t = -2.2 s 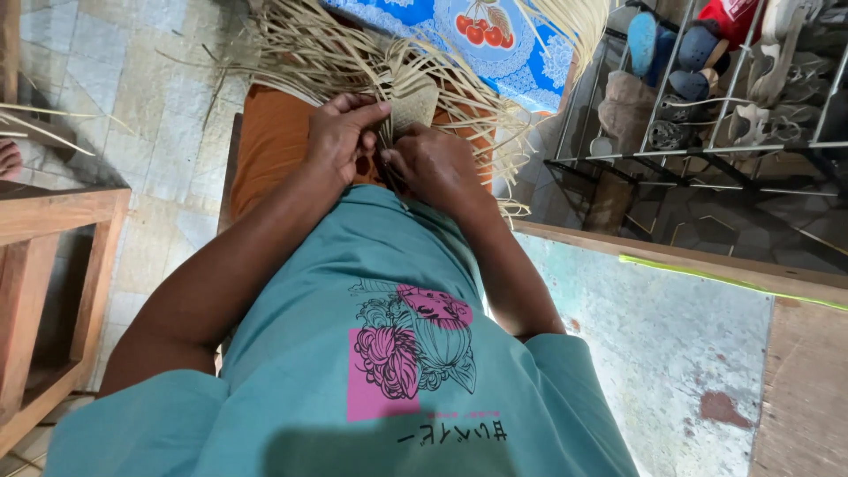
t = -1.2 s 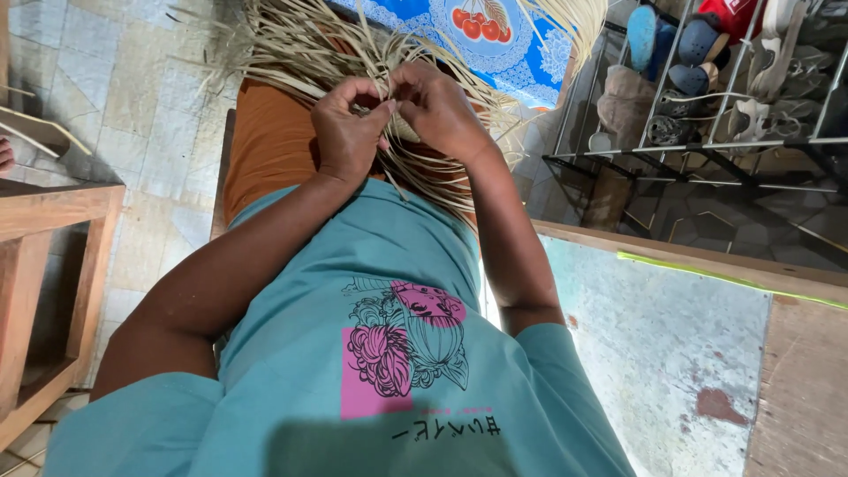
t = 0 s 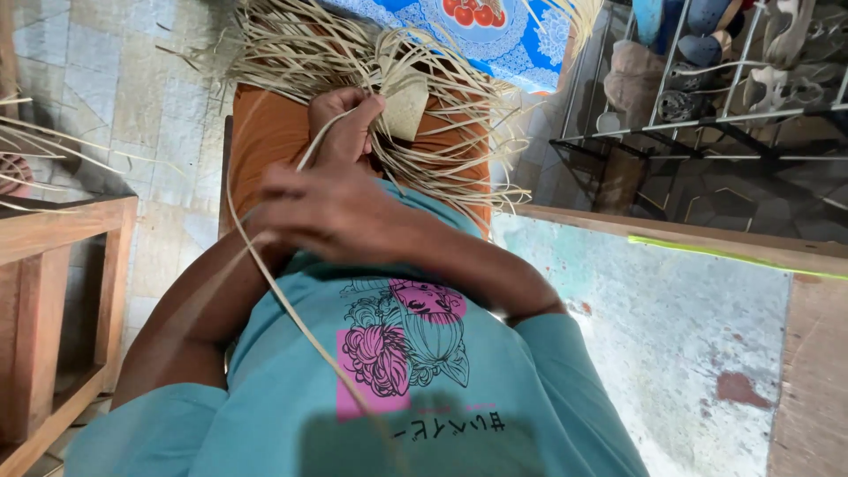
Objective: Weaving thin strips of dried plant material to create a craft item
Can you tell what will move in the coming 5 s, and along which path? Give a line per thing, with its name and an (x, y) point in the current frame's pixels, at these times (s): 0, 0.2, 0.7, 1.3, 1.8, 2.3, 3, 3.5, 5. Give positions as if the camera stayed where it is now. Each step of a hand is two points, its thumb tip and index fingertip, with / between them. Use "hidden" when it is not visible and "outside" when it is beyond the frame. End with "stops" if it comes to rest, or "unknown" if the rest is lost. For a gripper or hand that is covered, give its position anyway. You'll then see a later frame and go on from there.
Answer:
woven straw piece with loose strips: (400, 101) (396, 103) (392, 102) (403, 93) (400, 97) (396, 101) (384, 103) (380, 97) (390, 96)
left hand: (381, 99)/(375, 120) (376, 98)/(366, 124) (304, 132)/(311, 144) (375, 99)/(374, 95) (372, 108)/(370, 108) (368, 107)/(368, 105) (368, 112)/(372, 113) (367, 111)/(370, 113) (368, 112)/(364, 118)
right hand: (276, 224)/(258, 208) (400, 103)/(406, 86) (402, 90)/(408, 69) (419, 101)/(425, 59) (415, 104)/(426, 78) (415, 103)/(436, 82) (367, 83)/(349, 82) (359, 108)/(360, 119) (378, 137)/(387, 135)

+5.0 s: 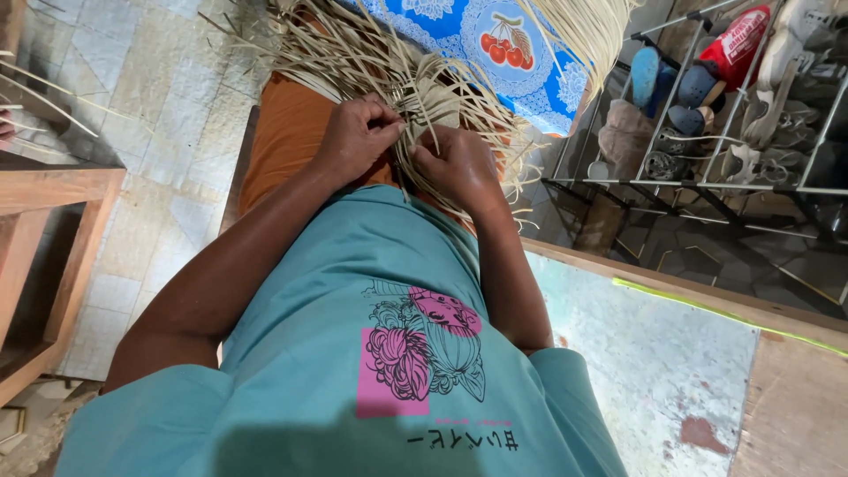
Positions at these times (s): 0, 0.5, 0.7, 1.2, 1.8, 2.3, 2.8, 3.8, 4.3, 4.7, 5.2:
left hand: (401, 125)/(396, 130) (398, 120)/(389, 124) (399, 120)/(396, 120) (392, 119)/(395, 122) (402, 121)/(400, 130) (401, 121)/(394, 126) (407, 125)/(401, 132) (407, 121)/(397, 135) (407, 121)/(392, 136) (412, 117)/(396, 131) (418, 116)/(401, 130)
right hand: (411, 151)/(418, 150) (403, 110)/(397, 114) (412, 110)/(412, 106) (410, 118)/(409, 114) (406, 99)/(415, 117) (422, 141)/(436, 162) (414, 151)/(420, 157) (417, 122)/(422, 117) (416, 119)/(418, 115) (410, 104)/(414, 105) (435, 137)/(445, 122)

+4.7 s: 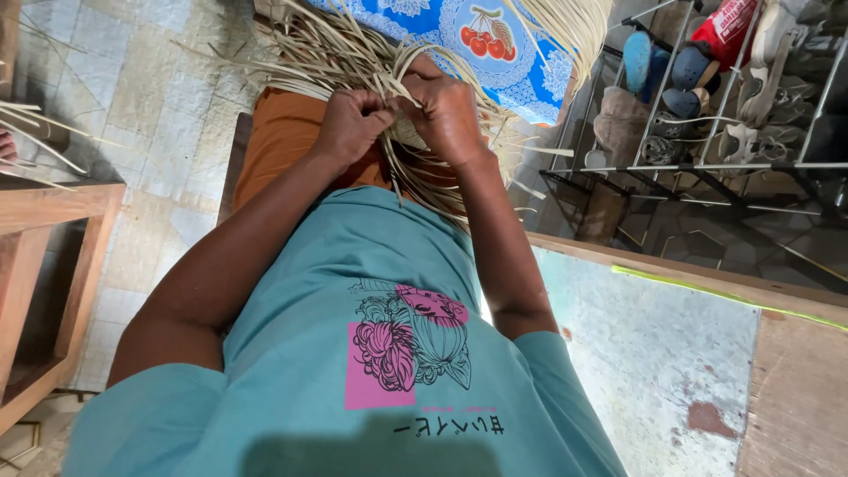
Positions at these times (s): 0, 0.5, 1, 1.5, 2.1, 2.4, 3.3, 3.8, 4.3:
left hand: (396, 112)/(380, 127) (402, 111)/(386, 126) (406, 101)/(403, 94) (373, 27)/(362, 14) (375, 85)/(369, 103) (406, 111)/(390, 124) (404, 102)/(391, 98) (386, 103)/(384, 111) (401, 107)/(396, 125)
right hand: (391, 99)/(394, 99) (418, 130)/(428, 115) (426, 144)/(439, 125) (418, 182)/(417, 191) (409, 173)/(419, 183) (403, 184)/(415, 189) (408, 98)/(402, 97) (321, 119)/(332, 124) (259, 201)/(247, 205)

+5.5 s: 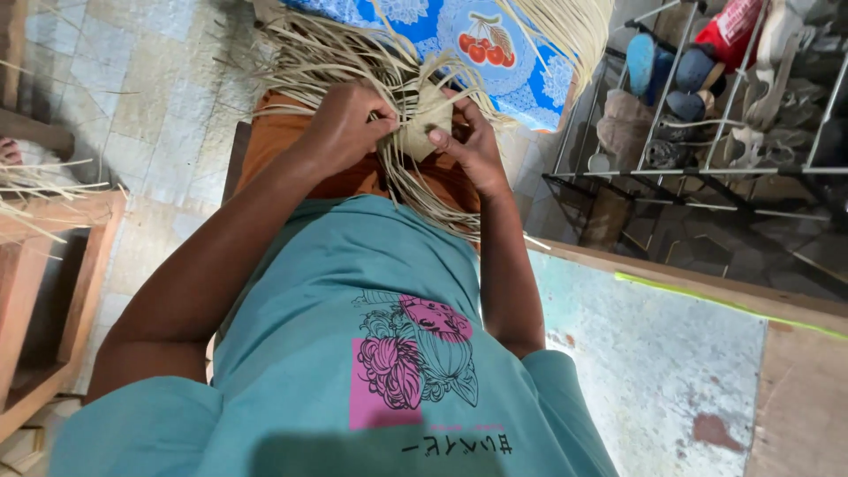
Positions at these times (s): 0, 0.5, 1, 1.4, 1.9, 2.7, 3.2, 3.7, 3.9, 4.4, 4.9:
woven straw piece with loose strips: (424, 119) (420, 118) (415, 121) (414, 121) (418, 121) (403, 125) (404, 120) (398, 115) (410, 110) (411, 114) (417, 113)
left hand: (398, 120)/(394, 121) (405, 120)/(401, 122) (399, 125)/(397, 125) (397, 120)/(397, 122) (402, 116)/(384, 138) (393, 123)/(384, 143) (389, 124)/(389, 134) (392, 121)/(377, 138) (388, 127)/(388, 126) (390, 133)/(386, 143) (391, 129)/(388, 138)
right hand: (430, 131)/(441, 91) (427, 130)/(442, 99) (424, 132)/(437, 100) (421, 132)/(434, 100) (424, 132)/(436, 98) (417, 125)/(393, 113) (394, 113)/(381, 103) (388, 94)/(373, 102) (399, 136)/(386, 133) (398, 154)/(396, 166) (400, 163)/(405, 164)

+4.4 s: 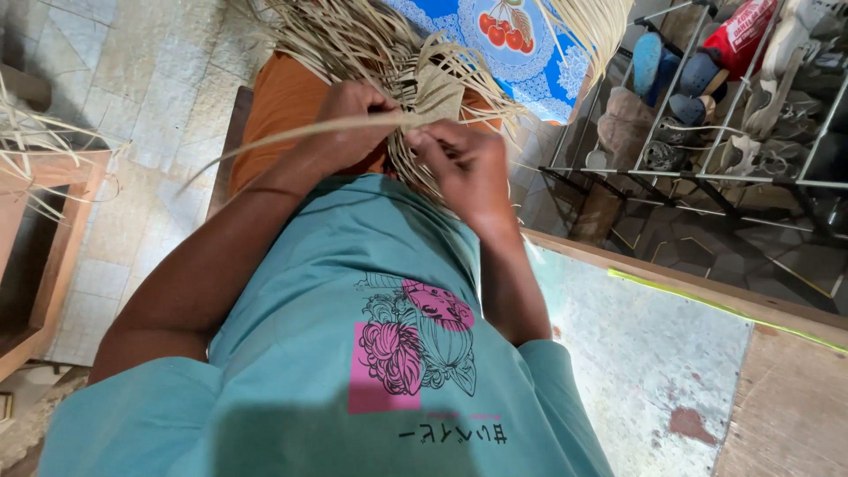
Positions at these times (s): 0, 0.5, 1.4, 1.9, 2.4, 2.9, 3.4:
right hand: (417, 134)/(413, 147) (412, 144)/(416, 145) (413, 97)/(424, 109) (417, 85)/(450, 112) (437, 132)/(446, 157) (422, 132)/(429, 151) (439, 88)/(448, 91)

